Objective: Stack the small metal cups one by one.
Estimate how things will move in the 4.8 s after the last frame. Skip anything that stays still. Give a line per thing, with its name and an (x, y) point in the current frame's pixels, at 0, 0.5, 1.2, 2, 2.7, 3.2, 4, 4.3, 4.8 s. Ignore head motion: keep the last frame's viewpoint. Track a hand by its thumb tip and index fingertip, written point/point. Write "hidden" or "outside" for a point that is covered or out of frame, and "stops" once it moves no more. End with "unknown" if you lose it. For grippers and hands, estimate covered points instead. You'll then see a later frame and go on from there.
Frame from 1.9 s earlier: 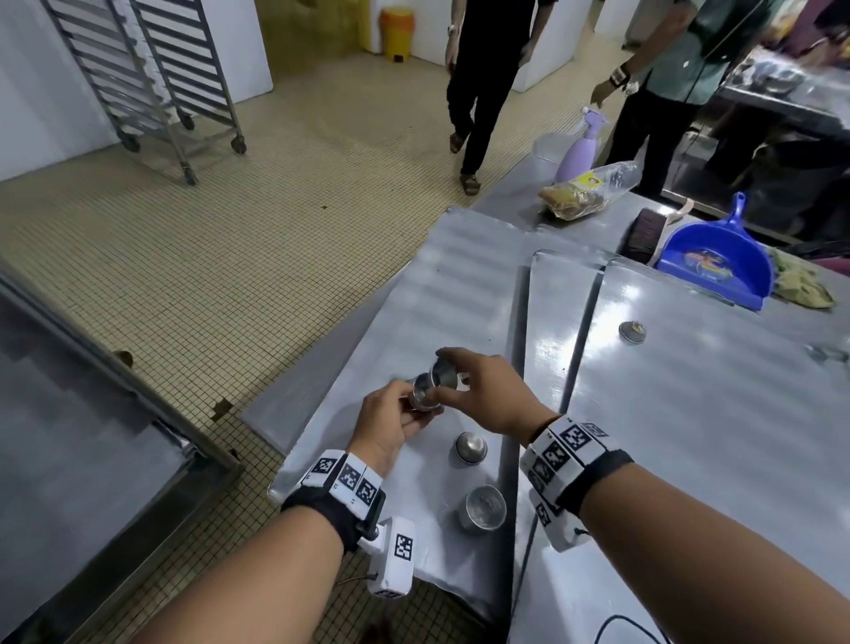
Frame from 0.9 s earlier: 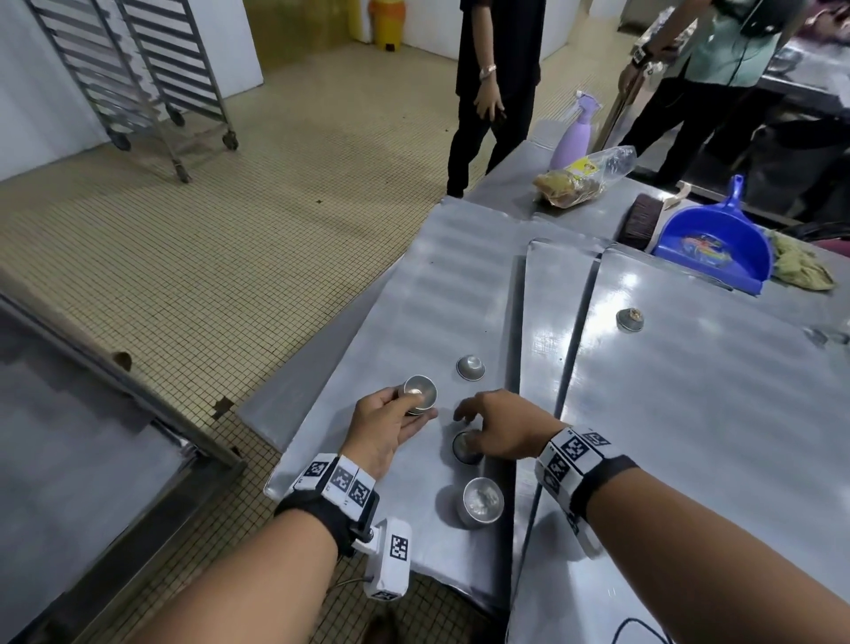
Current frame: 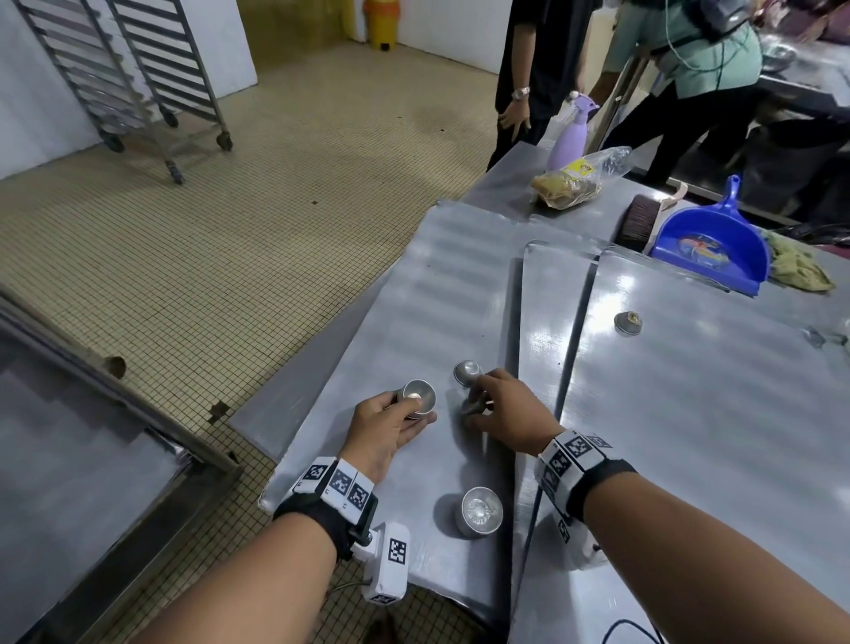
stack of small metal cups: (417, 397) (414, 400) (432, 394) (424, 397) (434, 394) (440, 373) (510, 353) (511, 326) (560, 331)
small metal cup: (474, 402) (474, 402) (445, 391) hidden hidden hidden hidden hidden hidden
small metal cup: (466, 372) (466, 372) (466, 375) (465, 379) (472, 392) (477, 351) (526, 349) hidden hidden
left hand: (421, 402)/(424, 400) (419, 405)/(422, 403) (427, 388)/(441, 389) (424, 397)/(428, 396) (439, 401)/(440, 394) (440, 378)/(445, 374) (505, 344)/(519, 351) (507, 324)/(510, 331) (557, 330)/(558, 336)
right hand: (471, 420)/(469, 400) (464, 418)/(464, 391) (427, 417)/(436, 366) (466, 375)/(473, 374) (470, 403)/(475, 391) (460, 369)/(473, 333) (499, 369)/(521, 319) (588, 329)/(596, 318) (629, 330)/(624, 321)

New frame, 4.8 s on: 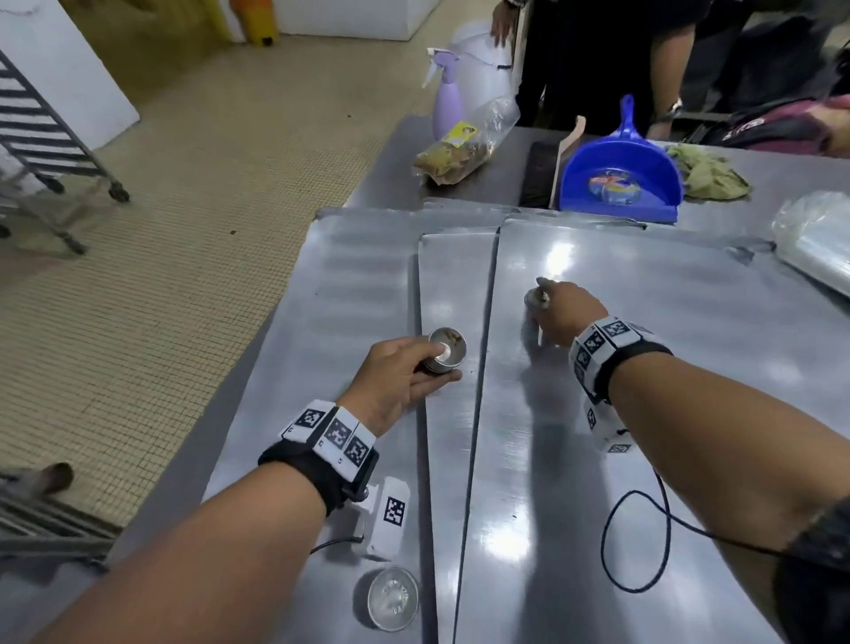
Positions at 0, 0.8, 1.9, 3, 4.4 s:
stack of small metal cups: (445, 349) (448, 388) (348, 457) (514, 524) outside
small metal cup: (537, 299) (535, 356) (361, 454) hidden hidden
small metal cup: (392, 598) (392, 598) (392, 598) (410, 618) (671, 621)
left hand: (441, 350)/(445, 355) (451, 398)/(455, 393) (312, 450)/(351, 444) (419, 624)/(428, 574) outside/(678, 602)
right hand: (540, 310)/(535, 298) (526, 369)/(531, 366) (335, 490)/(352, 421) (489, 547)/(506, 509) outside

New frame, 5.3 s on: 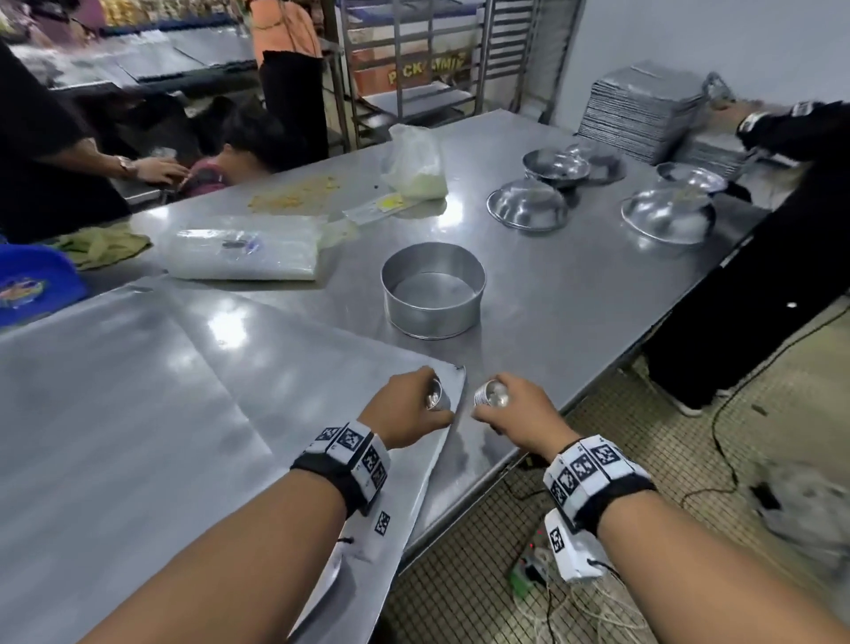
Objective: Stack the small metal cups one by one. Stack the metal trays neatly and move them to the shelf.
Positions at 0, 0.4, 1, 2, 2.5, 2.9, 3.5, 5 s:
stack of small metal cups: (491, 396) (508, 352) (525, 350) (529, 348) (529, 348) (529, 348) hidden hidden
small metal cup: (434, 393) (466, 356) (499, 365) stops
round metal cake pan: (433, 289) (433, 289) (433, 289) (427, 294) (453, 304) (465, 310) (458, 301) (458, 301)
flat metal tray: (106, 445) (106, 445) (106, 445) (106, 445) (106, 445) (106, 445) (106, 445) (132, 493)
left hand: (452, 414)/(433, 395) (485, 372)/(467, 359) (510, 370)/(494, 358) (436, 292)/(399, 293) (456, 310)/(434, 305) (470, 315)/(448, 308) (356, 336)/(332, 341) outside
right hand: (470, 413)/(479, 393) (493, 369)/(497, 350) (527, 368)/(514, 343) (490, 268)/(494, 265) (506, 293)/(503, 274) (522, 301)/(519, 279) (417, 260)/(417, 257) (236, 427)/(261, 389)

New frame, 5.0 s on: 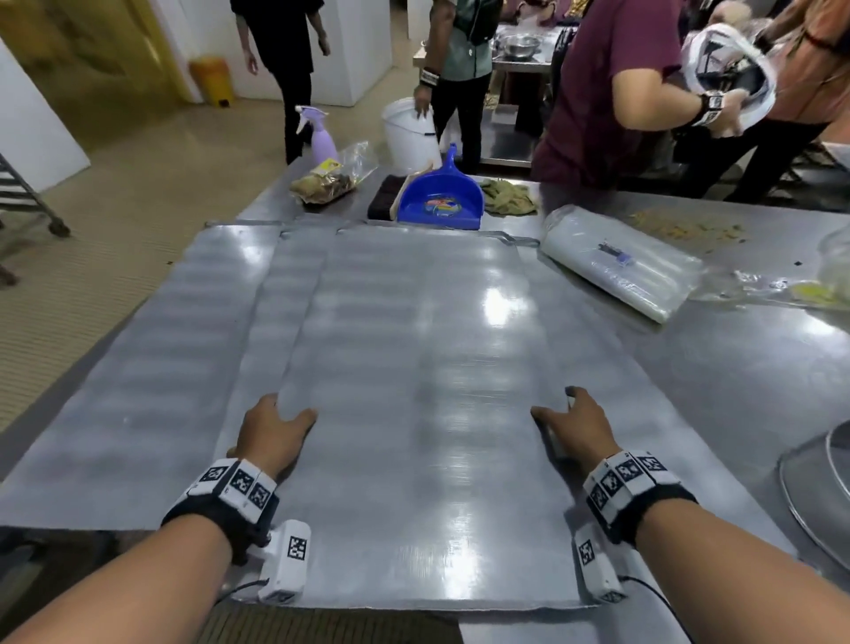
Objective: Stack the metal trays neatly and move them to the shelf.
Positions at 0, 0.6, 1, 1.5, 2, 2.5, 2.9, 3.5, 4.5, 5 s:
flat metal tray: (428, 385) (560, 399) (561, 402) (549, 397) (537, 394) (469, 389) (435, 382) (452, 423) (427, 468) (428, 454)
flat metal tray: (651, 405) outside outside (650, 637) (451, 630) (451, 630) (451, 630) (447, 632) hidden hidden
left hand: (319, 406)/(298, 410) (445, 458)/(431, 452) (457, 473)/(426, 466) (435, 466)/(403, 456) (410, 449)/(402, 436) (340, 418)/(325, 403) (321, 404)/(311, 406) (401, 595)/(371, 552) (366, 641)/(342, 619) (279, 517)/(248, 544)
right hand: (535, 410)/(566, 393) (658, 391)/(682, 394) (653, 410)/(664, 406) (648, 419)/(651, 392) (633, 415)/(640, 398) (579, 426)/(590, 412) (556, 446)/(564, 440) (495, 599)/(503, 565) outside/(481, 643) (575, 570)/(602, 552)

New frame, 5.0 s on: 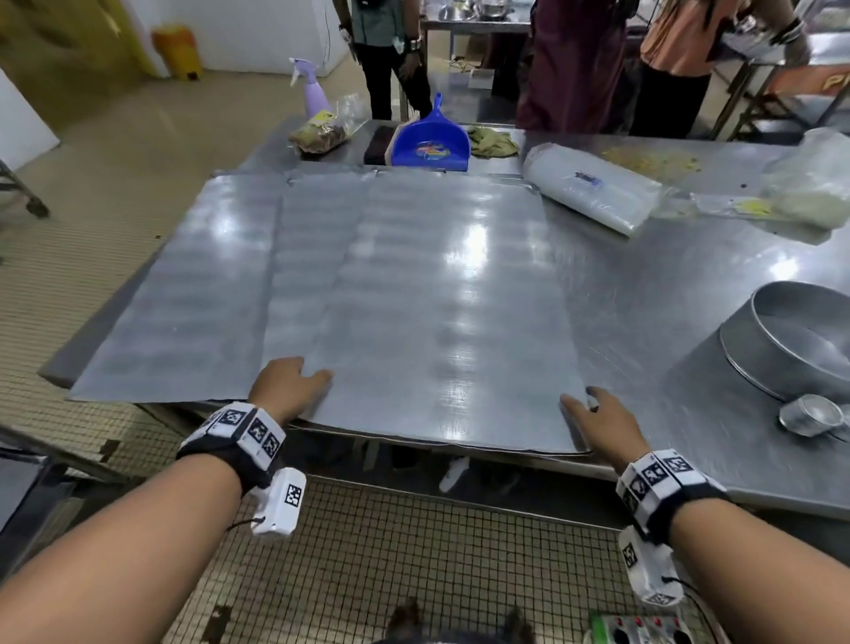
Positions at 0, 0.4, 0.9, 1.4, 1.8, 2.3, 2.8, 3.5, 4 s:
flat metal tray: (449, 295) (447, 286) (456, 300) (496, 359) (518, 403) (521, 406) (519, 398) (497, 326) (66, 115)
left hand: (328, 372)/(308, 387) (327, 365)/(315, 380) (341, 366)/(322, 346) (374, 446)/(339, 416) (389, 513)/(366, 482) (390, 477)/(373, 470) (373, 460)/(371, 476) (319, 433)/(316, 463) outside
right hand: (562, 396)/(583, 391) (566, 381)/(579, 376) (587, 393)/(591, 389) (642, 461)/(646, 446) (671, 531)/(678, 508) (678, 485)/(677, 509) (677, 468)/(686, 501) (675, 376)/(671, 400) (405, 176)/(430, 216)

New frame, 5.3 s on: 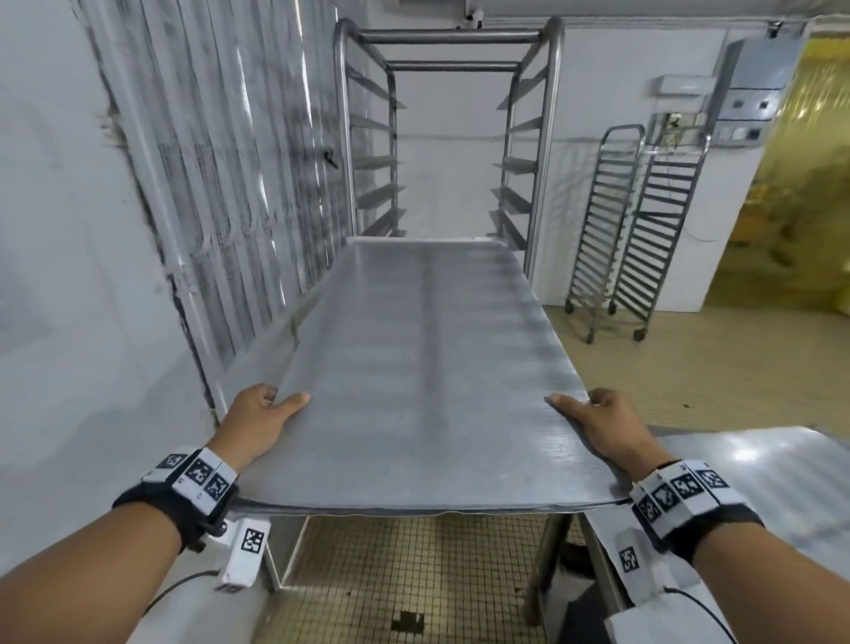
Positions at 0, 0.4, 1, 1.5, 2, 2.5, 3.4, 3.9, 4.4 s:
flat metal tray: (432, 352) (429, 317) (431, 281) (444, 263) (442, 242) (443, 233) (446, 223) (441, 215) (437, 213)
left hand: (308, 392)/(286, 409) (334, 347)/(314, 363) (360, 311)/(350, 313) (381, 290)/(365, 291) (384, 257)/(374, 265) (397, 245)/(382, 240) (427, 264)/(426, 262) (427, 249)/(427, 249) (424, 243)/(426, 241)
right hand: (549, 391)/(573, 410) (535, 359)/(560, 382) (513, 313)/(535, 327) (518, 290)/(537, 295) (509, 260)/(522, 273) (514, 243)/(518, 249) (469, 262)/(466, 263) (465, 247)/(464, 251) (465, 247)/(464, 241)

